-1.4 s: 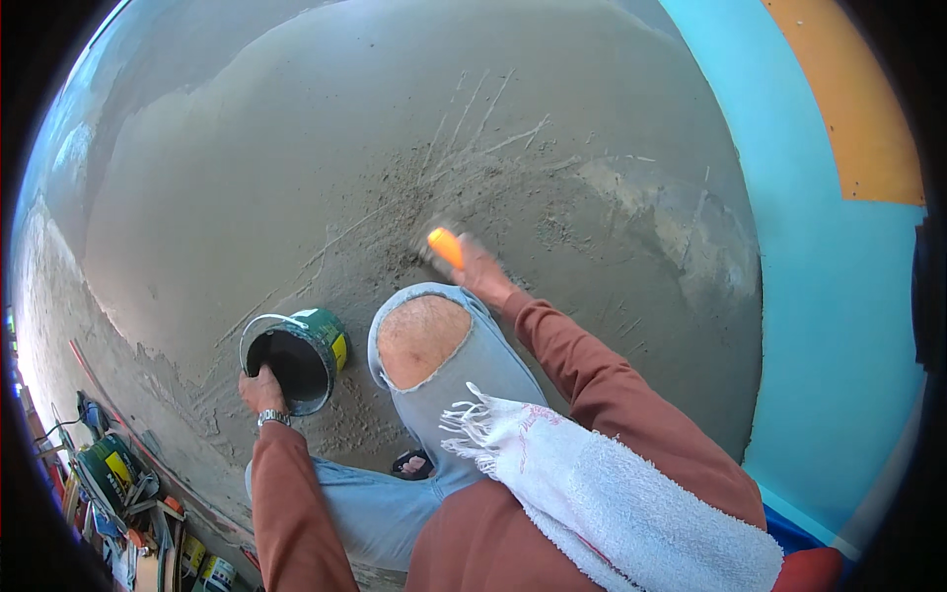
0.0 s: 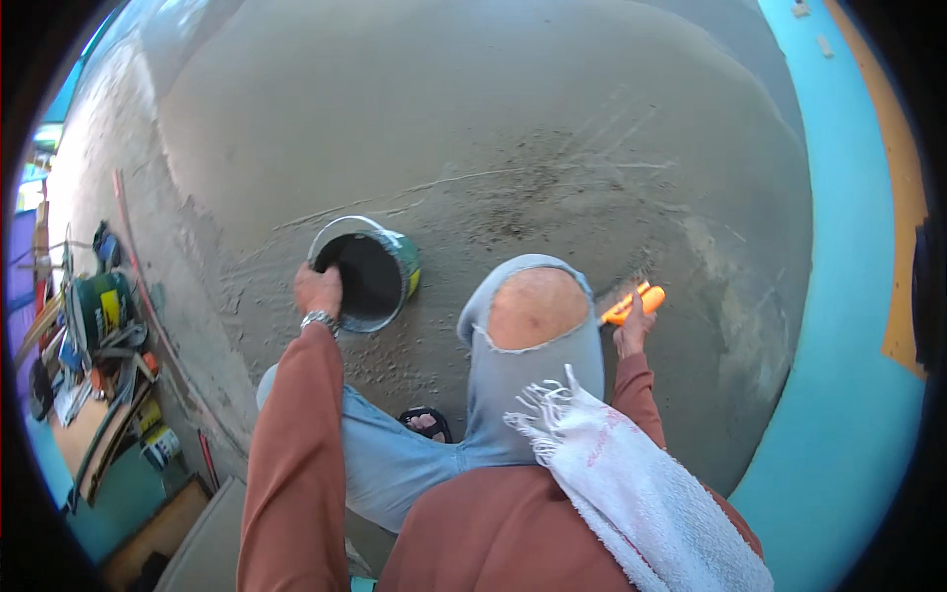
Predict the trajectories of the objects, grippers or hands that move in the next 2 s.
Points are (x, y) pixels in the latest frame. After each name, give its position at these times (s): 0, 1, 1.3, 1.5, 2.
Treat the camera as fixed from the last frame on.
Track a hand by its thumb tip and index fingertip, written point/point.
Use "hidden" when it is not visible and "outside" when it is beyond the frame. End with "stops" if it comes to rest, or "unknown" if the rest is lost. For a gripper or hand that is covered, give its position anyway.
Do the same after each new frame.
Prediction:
orange-handled metal trowel: (629, 303) (605, 339) (611, 336) (614, 334) (604, 332)
right hand: (636, 292)/(636, 296) (607, 325)/(619, 331) (605, 327)/(617, 328) (604, 329)/(617, 330) (614, 313)/(621, 318)

